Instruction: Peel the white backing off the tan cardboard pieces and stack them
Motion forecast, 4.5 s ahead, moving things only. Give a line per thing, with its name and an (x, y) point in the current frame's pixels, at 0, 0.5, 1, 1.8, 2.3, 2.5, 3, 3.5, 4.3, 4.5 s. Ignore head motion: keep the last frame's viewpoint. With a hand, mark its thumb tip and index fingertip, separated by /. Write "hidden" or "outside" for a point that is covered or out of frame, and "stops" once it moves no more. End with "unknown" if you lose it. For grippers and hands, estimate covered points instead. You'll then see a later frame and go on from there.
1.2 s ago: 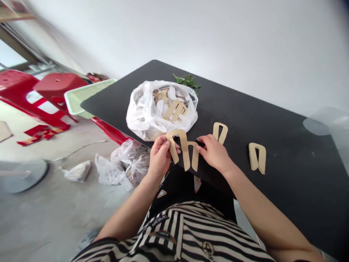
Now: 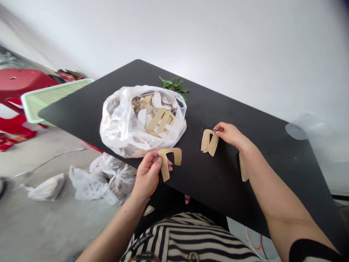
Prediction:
tan U-shaped cardboard piece: (170, 160) (170, 161) (203, 171) (256, 186) (253, 165) (253, 164) (255, 166) (256, 173) (221, 179) (221, 179)
left hand: (163, 158)/(161, 157) (164, 158)/(162, 156) (197, 168)/(196, 164) (254, 181)/(252, 172) (253, 157)/(256, 152) (252, 154)/(255, 149) (253, 157)/(256, 151) (249, 163)/(250, 157) (217, 173)/(218, 162) (217, 172)/(218, 162)
right hand: (217, 134)/(214, 132) (226, 127)/(221, 126) (220, 169)/(214, 165) (263, 185)/(263, 181) (259, 164)/(260, 161) (259, 161)/(261, 159) (263, 166)/(264, 162) (267, 178)/(269, 171) (267, 188)/(258, 179) (264, 185)/(258, 177)

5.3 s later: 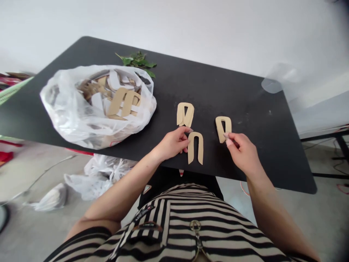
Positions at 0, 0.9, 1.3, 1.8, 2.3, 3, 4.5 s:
tan U-shaped cardboard piece: (185, 114) (184, 115) (184, 115) (185, 115) (204, 102) (233, 128) (225, 128)
tan U-shaped cardboard piece: (196, 146) (188, 152) (181, 150) stops
left hand: (190, 141)/(192, 133) (178, 145)/(186, 134) (174, 141)/(181, 125) (175, 141)/(181, 127) (175, 138)/(181, 126) stops
right hand: (228, 140)/(224, 135) (187, 106)/(186, 103) (186, 106)/(185, 103) (187, 105)/(185, 104) (207, 91)/(208, 89) (232, 117)/(231, 116) (232, 120)/(229, 118)

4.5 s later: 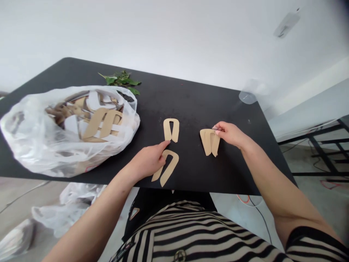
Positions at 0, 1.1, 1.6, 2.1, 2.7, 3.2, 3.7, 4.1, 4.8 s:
tan U-shaped cardboard piece: (212, 141) (200, 152) stops
tan U-shaped cardboard piece: (167, 167) (165, 170) (171, 141) (173, 132) (173, 139) (169, 135) stops
bundle of white-backed cardboard pieces: hidden hidden hidden hidden hidden hidden hidden (94, 103) (100, 91)
left hand: (163, 155)/(169, 143) (160, 162)/(166, 143) (163, 137)/(163, 120) (163, 127)/(166, 115) (161, 135)/(167, 125) (64, 171)/(68, 162) (76, 170)/(81, 156) (75, 169)/(80, 157) (84, 170)/(79, 161)
right hand: (217, 133)/(214, 131) (197, 145)/(195, 140) (176, 134)/(178, 130) (176, 124)/(176, 122) (177, 123)/(178, 125) (119, 119)/(110, 111) (101, 122)/(89, 109) (101, 106)/(91, 98) (103, 84)/(97, 74)

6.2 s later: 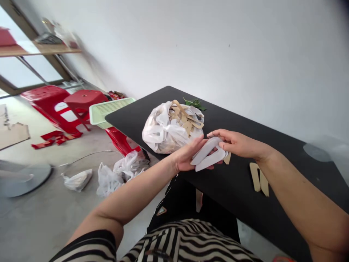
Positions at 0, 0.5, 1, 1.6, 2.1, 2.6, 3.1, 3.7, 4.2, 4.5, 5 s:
bundle of white-backed cardboard pieces: (208, 154) (215, 166) (220, 171) (222, 174) (219, 175) (221, 172) (222, 166) (209, 162) (203, 158) stops
tan U-shaped cardboard piece: hidden hidden hidden (227, 176) (230, 179) (236, 177) (241, 175) (236, 164) (227, 148) stops
tan U-shaped cardboard piece: hidden hidden hidden hidden (218, 176) (221, 174) (221, 169) (208, 164) (203, 160) stops
left hand: (204, 133)/(219, 143) (211, 157)/(224, 160) (211, 157)/(227, 161) (217, 164)/(229, 167) (215, 163)/(229, 167) (234, 176)/(228, 166) (236, 175)/(225, 161) (216, 163)/(212, 158) (211, 159)/(207, 154) stops
right hand: (220, 146)/(208, 137) (252, 163)/(243, 145) unknown

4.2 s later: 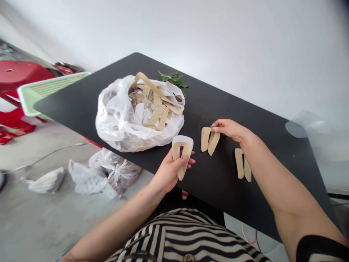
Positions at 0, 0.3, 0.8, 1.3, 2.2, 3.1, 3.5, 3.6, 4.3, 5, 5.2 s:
bundle of white-backed cardboard pieces: (182, 154) (183, 154) (183, 155) (183, 155) (182, 154) (183, 155) (181, 157) (183, 157) (197, 171) (206, 175) (206, 175)
tan U-shaped cardboard piece: (210, 139) (210, 139) (210, 137) (212, 131) (214, 138) (209, 139) stops
tan U-shaped cardboard piece: (182, 157) (182, 157) (182, 158) (182, 158) (182, 157) (182, 158) (181, 160) (183, 160) (198, 173) (212, 180) (213, 180)
left hand: (191, 156)/(187, 148) (192, 155)/(188, 149) (192, 156)/(188, 148) (191, 156)/(188, 149) (191, 156)/(188, 149) (191, 156)/(188, 149) (179, 147)/(190, 148) (172, 144)/(191, 147) (191, 154)/(205, 159) (204, 158)/(214, 164) (203, 158)/(216, 165)
right hand: (210, 131)/(213, 129) (210, 129)/(213, 128) (208, 127)/(211, 125) (211, 119)/(214, 119) (210, 127)/(213, 126) (212, 126)/(211, 126) (215, 129)/(212, 128) (212, 135)/(208, 133) (200, 166)/(197, 155) (214, 167)/(210, 165) (217, 168)/(216, 170)

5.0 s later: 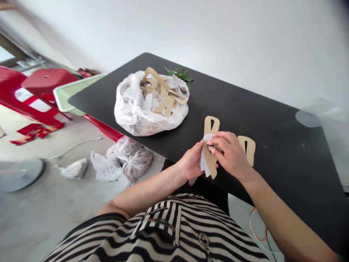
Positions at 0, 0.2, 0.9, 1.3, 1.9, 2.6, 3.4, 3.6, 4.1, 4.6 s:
bundle of white-backed cardboard pieces: (206, 155) (207, 156) (208, 155) (207, 156) (215, 156) (211, 152) (202, 156) (200, 155) (189, 152) (186, 145)
tan U-shaped cardboard piece: (211, 159) (212, 159) (214, 158) (214, 158) (257, 155) (245, 149) stops
tan U-shaped cardboard piece: hidden hidden hidden hidden (220, 159) (216, 154) (210, 159) (210, 161) (226, 144) (211, 126)
left hand: (204, 140)/(214, 146) (204, 141)/(216, 146) (211, 144)/(221, 147) (208, 145)/(221, 149) (214, 145)/(224, 150) (209, 142)/(218, 146) (205, 151)/(213, 148) (211, 154)/(209, 146) (193, 148)/(195, 145) (187, 137)/(194, 140)
right hand: (213, 146)/(209, 144) (216, 147)/(215, 148) (221, 145)/(220, 143) (221, 147)/(215, 145) (266, 138)/(266, 136) (248, 132)/(245, 129) (217, 148)/(218, 146) (211, 148)/(211, 152) (230, 136)/(229, 136) (214, 117)/(216, 119)

